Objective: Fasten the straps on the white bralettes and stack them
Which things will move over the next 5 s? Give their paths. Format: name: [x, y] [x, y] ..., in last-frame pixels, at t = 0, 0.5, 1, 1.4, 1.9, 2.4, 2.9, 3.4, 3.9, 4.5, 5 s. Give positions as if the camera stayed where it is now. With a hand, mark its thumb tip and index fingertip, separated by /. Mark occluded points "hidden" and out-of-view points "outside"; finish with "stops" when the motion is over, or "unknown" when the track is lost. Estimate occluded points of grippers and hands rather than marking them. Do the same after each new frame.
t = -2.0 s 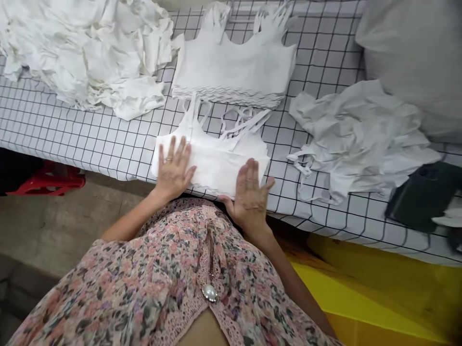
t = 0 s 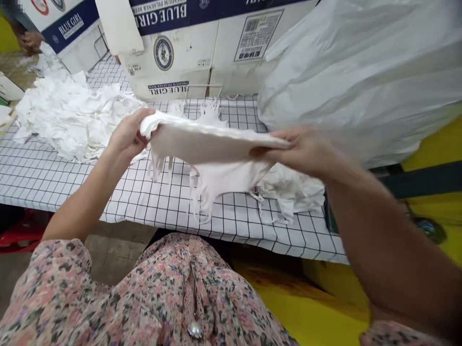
small stack of white bralettes: [213, 149] [208, 67] [193, 116] [193, 126] [193, 131] [192, 124] [195, 129] stops
left hand: [149, 111]/[149, 115] [149, 50]/[157, 58] [164, 118]/[160, 118] [165, 132]/[159, 131] [165, 137]/[159, 136] [165, 130]/[157, 129] [184, 139]/[177, 124] [192, 138]/[184, 120] [197, 139]/[191, 121] [179, 138]/[165, 123] [156, 162]/[156, 153]
right hand: [247, 158]/[246, 153] [242, 58]/[247, 54] [228, 128]/[219, 125] [230, 141]/[220, 136] [228, 147]/[220, 144] [228, 139]/[222, 137] [200, 140]/[206, 123] [217, 109]/[214, 116] [204, 109]/[204, 106] [203, 136]/[219, 121] [294, 162]/[297, 174]

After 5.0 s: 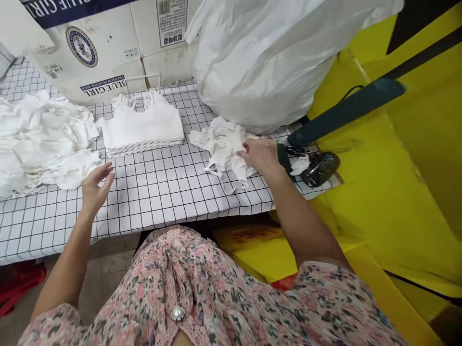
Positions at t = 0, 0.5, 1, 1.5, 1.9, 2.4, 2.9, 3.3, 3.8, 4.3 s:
white bralette with thin straps: [244, 152] [273, 124] [174, 172] [172, 171] [172, 186] [172, 189] [176, 188] [171, 182] [176, 186] [171, 185]
left hand: [115, 174]/[113, 164] [152, 162]/[155, 159] [152, 160]/[153, 163] [146, 181]/[145, 179] [149, 204]/[149, 207] [146, 190]/[140, 188] [141, 187]/[142, 188] [140, 192]/[137, 184] [135, 186]/[143, 188] [122, 190]/[124, 195]
right hand: [236, 140]/[241, 149] [285, 72]/[261, 81] [193, 158]/[201, 156] [179, 147]/[185, 148] [198, 182]/[196, 186] [191, 177]/[197, 175] [199, 166]/[196, 168] [189, 166]/[195, 169] [197, 156]/[189, 167] [204, 156]/[204, 169]

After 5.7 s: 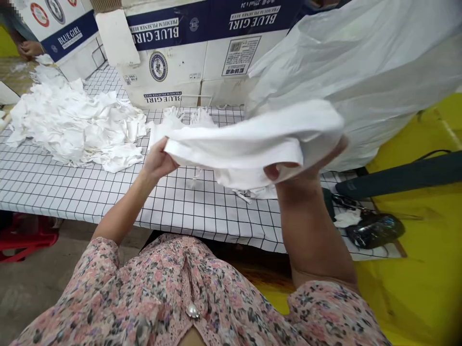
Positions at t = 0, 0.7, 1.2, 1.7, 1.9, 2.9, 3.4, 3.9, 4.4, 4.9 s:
white bralette with thin straps: [253, 144] [210, 159] [206, 138] [208, 142] [205, 119] [161, 128] [168, 131] [168, 191] [172, 189] [166, 189]
left hand: [177, 134]/[185, 138] [155, 119]/[159, 128] [159, 151]/[143, 151] [186, 65]/[196, 86] [208, 69]/[216, 81] [137, 73]/[144, 85] [174, 84]/[172, 103] [162, 181]/[163, 174] stops
right hand: [294, 124]/[248, 137] [259, 165]/[261, 171] [261, 145]/[258, 146] [248, 126]/[252, 130] [257, 122]/[237, 138] [284, 171]/[267, 183] [206, 158]/[194, 161] [200, 200]/[192, 203] [191, 195]/[187, 192] [171, 183]/[169, 186]

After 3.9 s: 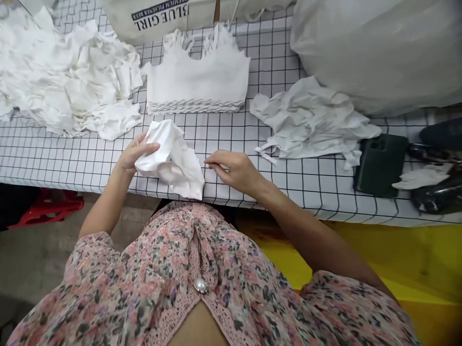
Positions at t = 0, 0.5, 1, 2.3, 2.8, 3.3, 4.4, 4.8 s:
white bralette with thin straps: [170, 159] [175, 155] [168, 155] [204, 95] outside hidden outside outside
left hand: [161, 146]/[162, 137] [158, 151]/[161, 139] [159, 147]/[159, 138] [185, 117]/[182, 105] outside/[72, 11] unknown
right hand: [209, 165]/[200, 169] [199, 160]/[195, 156] [175, 148]/[172, 151] [226, 56]/[227, 53] unknown

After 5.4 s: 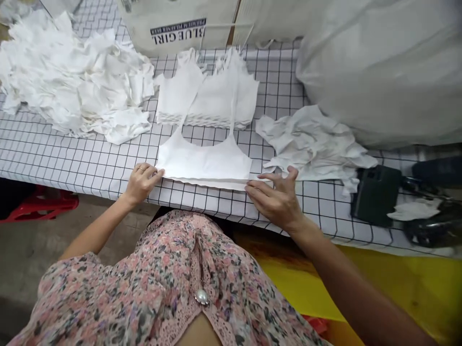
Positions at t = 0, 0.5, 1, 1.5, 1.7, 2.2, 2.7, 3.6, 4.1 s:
white bralette with thin straps: [205, 163] [205, 178] [205, 178] [205, 180] [204, 179] [201, 177] [202, 177] [205, 178] [208, 188]
left hand: [155, 174]/[165, 173] [147, 191]/[150, 182] [184, 189]/[175, 161] [182, 167]/[186, 154] [169, 151]/[173, 145] [177, 136]/[185, 140] [192, 151]/[192, 146] [188, 154]/[184, 160] [187, 170]/[185, 169]
right hand: [249, 189]/[243, 192] [240, 222]/[234, 213] [231, 212]/[238, 185] [203, 85]/[208, 96] [191, 89]/[207, 97] [187, 102]/[190, 107] [190, 141]/[188, 146] [189, 155]/[189, 157] [193, 162]/[193, 167]

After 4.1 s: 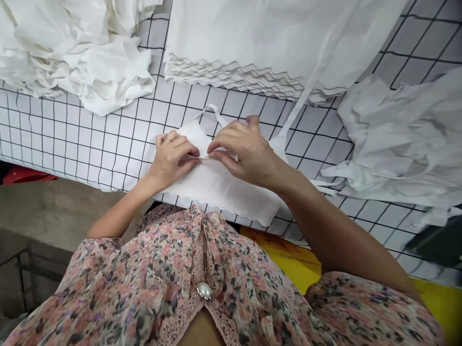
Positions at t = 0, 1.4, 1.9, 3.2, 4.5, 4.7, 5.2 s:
left hand: [198, 158]/[196, 157] [198, 162]/[200, 163] [198, 164]/[198, 165] [198, 165]/[198, 165] [201, 164]/[193, 166] [200, 163]/[197, 164] [201, 165]/[193, 167]
right hand: [209, 150]/[207, 156] [202, 157]/[202, 163] [203, 155]/[202, 164] [201, 156]/[205, 164] [195, 156]/[198, 165] [198, 156]/[200, 161] [195, 156]/[199, 156]

